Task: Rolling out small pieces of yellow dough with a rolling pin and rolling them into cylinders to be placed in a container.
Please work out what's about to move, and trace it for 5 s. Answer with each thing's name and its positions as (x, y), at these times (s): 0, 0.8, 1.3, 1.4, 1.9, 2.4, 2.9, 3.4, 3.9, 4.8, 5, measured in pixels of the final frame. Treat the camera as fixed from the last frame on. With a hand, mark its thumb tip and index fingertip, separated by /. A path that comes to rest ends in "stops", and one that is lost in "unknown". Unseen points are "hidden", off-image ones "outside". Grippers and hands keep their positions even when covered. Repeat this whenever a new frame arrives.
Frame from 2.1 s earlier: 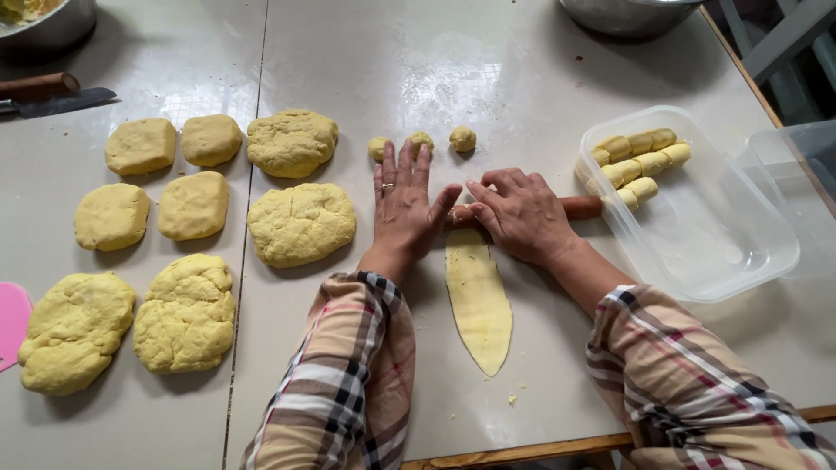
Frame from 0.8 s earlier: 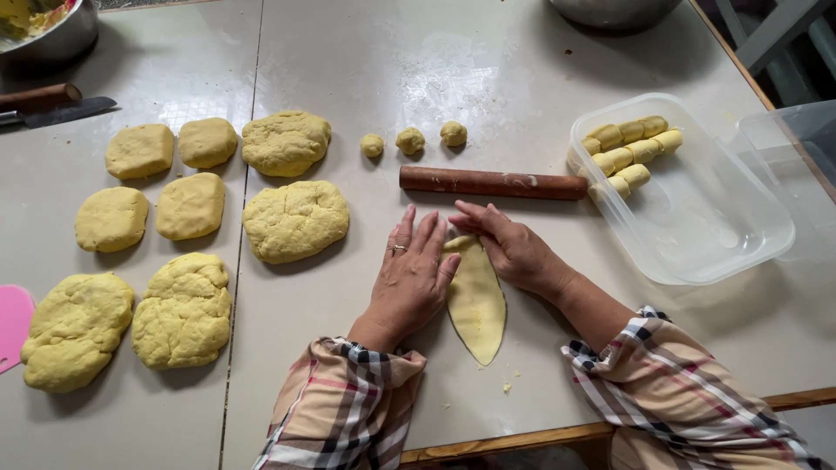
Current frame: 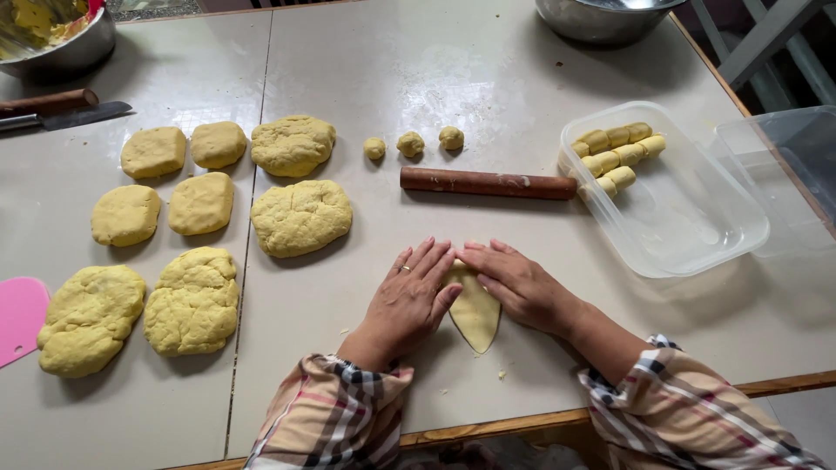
wooden rolling pin: (489, 183) (489, 183) (489, 183) (489, 183) (489, 183) (503, 274) (535, 281) (521, 280) (504, 251) (527, 331) (520, 321)
small piece of yellow dough: (474, 303) (483, 328) (477, 345) (480, 360) (470, 309) (465, 302) (473, 314) (468, 297) (465, 285) (467, 303) (467, 302)
left hand: (462, 289)/(453, 252) (457, 355)/(470, 329) (467, 359)/(466, 315) (473, 380)/(477, 345) (456, 286)/(493, 250) (484, 339)/(467, 296) (455, 317)/(453, 283) (471, 268)/(454, 239) (447, 202)/(427, 184) (489, 434)/(467, 354) (484, 414)/(462, 341)
right hand: (480, 277)/(457, 256) (517, 331)/(489, 308) (494, 352)/(471, 324) (506, 378)/(480, 353) (471, 298)/(475, 279) (529, 239)/(515, 213) (545, 301)/(515, 260) (498, 305)/(485, 256) (473, 225)/(471, 205) (533, 362)/(521, 341) (516, 347)/(510, 317)

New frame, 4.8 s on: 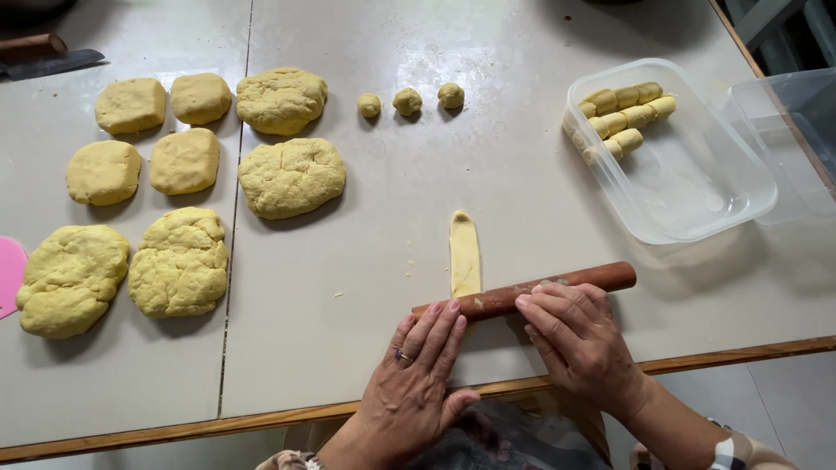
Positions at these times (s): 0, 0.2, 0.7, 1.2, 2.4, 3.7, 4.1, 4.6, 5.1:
wooden rolling pin: (525, 295) (518, 286) (508, 225) (505, 218) (520, 335) (521, 290) (504, 239) (503, 205) (508, 239)
small piece of yellow dough: (465, 266) (464, 265) (465, 268) (463, 265) (464, 278) (462, 272) (460, 273) (463, 277) (463, 284)
left hand: (483, 396)/(463, 318) (478, 378)/(459, 306) (459, 187)/(440, 163) (458, 171)/(446, 153) (473, 413)/(462, 338) (452, 233)/(429, 199) (472, 252)/(455, 207) (453, 153)/(434, 129) (474, 256)/(458, 201)
right hand: (531, 327)/(519, 305) (513, 311)/(509, 282) (487, 189)/(487, 163) (472, 170)/(480, 140) (531, 351)/(499, 323) (476, 307)/(484, 249) (476, 223)/(480, 178) (467, 182)/(470, 157) (471, 270)/(485, 213)

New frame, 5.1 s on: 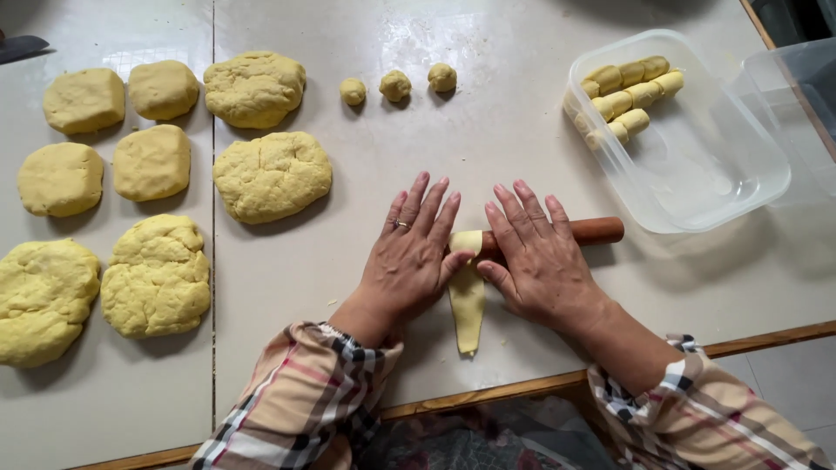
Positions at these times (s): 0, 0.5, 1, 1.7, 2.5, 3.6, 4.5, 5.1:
wooden rolling pin: (515, 239) (515, 253) (511, 220) (506, 189) (521, 281) (518, 316) (528, 362) (523, 361)
left hand: (477, 255)/(456, 195) (458, 286)/(459, 212) (464, 208)/(457, 218) (490, 285)/(481, 229) (474, 276)/(453, 229) (480, 367)/(445, 289) (468, 384)/(453, 319) (470, 368)/(455, 305)
right hand: (474, 270)/(487, 208) (479, 278)/(479, 218) (479, 226)/(490, 215) (473, 157)/(485, 160) (475, 289)/(473, 239) (486, 327)/(475, 288) (492, 358)/(476, 326) (497, 360)/(477, 327)

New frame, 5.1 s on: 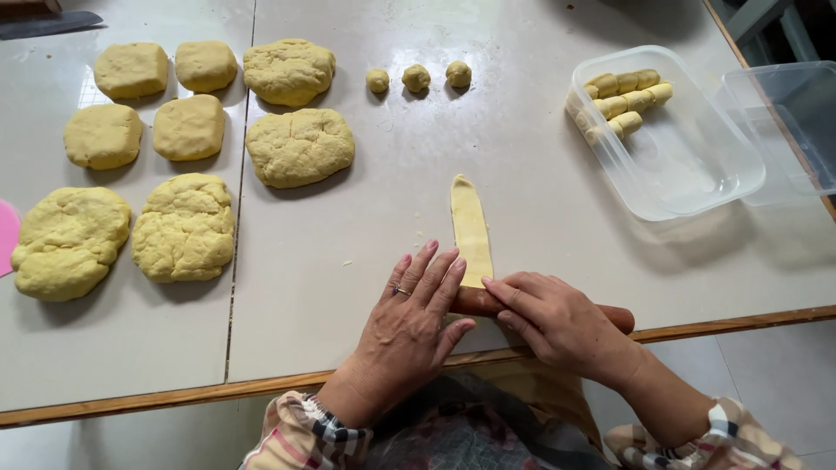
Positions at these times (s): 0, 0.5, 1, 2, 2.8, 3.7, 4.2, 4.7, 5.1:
wooden rolling pin: (525, 308) (530, 254) (527, 267) (538, 314) (607, 240) stops
small piece of yellow dough: (472, 248) (475, 249) (471, 244) (474, 255) (475, 243) (469, 228) (466, 217) (464, 206) (460, 195)
left hand: (475, 322)/(463, 263) (485, 343)/(468, 265) (480, 285)/(459, 225) (466, 375)/(446, 317) (490, 315)/(461, 316) (480, 291)/(464, 273) (475, 266)/(465, 249) (469, 238)/(456, 220) (468, 227)/(457, 195)
right hand: (500, 315)/(483, 284) (537, 260)/(516, 230) (493, 279)/(486, 239) (543, 335)/(519, 308) (495, 335)/(498, 299) (479, 272)/(477, 253) (476, 249)/(473, 234) (474, 221)/(472, 197) (471, 199)/(468, 183)

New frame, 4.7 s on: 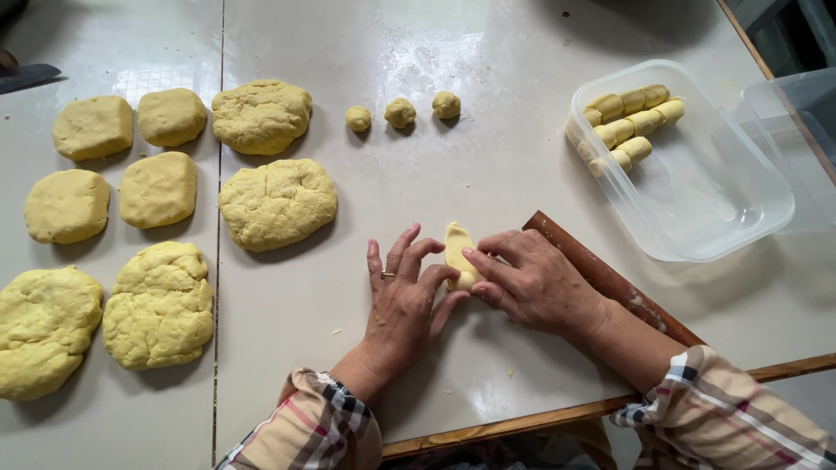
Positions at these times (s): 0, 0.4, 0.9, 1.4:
small piece of yellow dough: (460, 264) (455, 248) (450, 218) (497, 221)
left hand: (468, 295)/(452, 275) (466, 280)/(452, 246) (431, 226)/(425, 199) (420, 233)/(412, 202)
right hand: (471, 290)/(468, 258) (467, 258)/(463, 238) (459, 228)/(457, 195) (501, 242)/(492, 205)

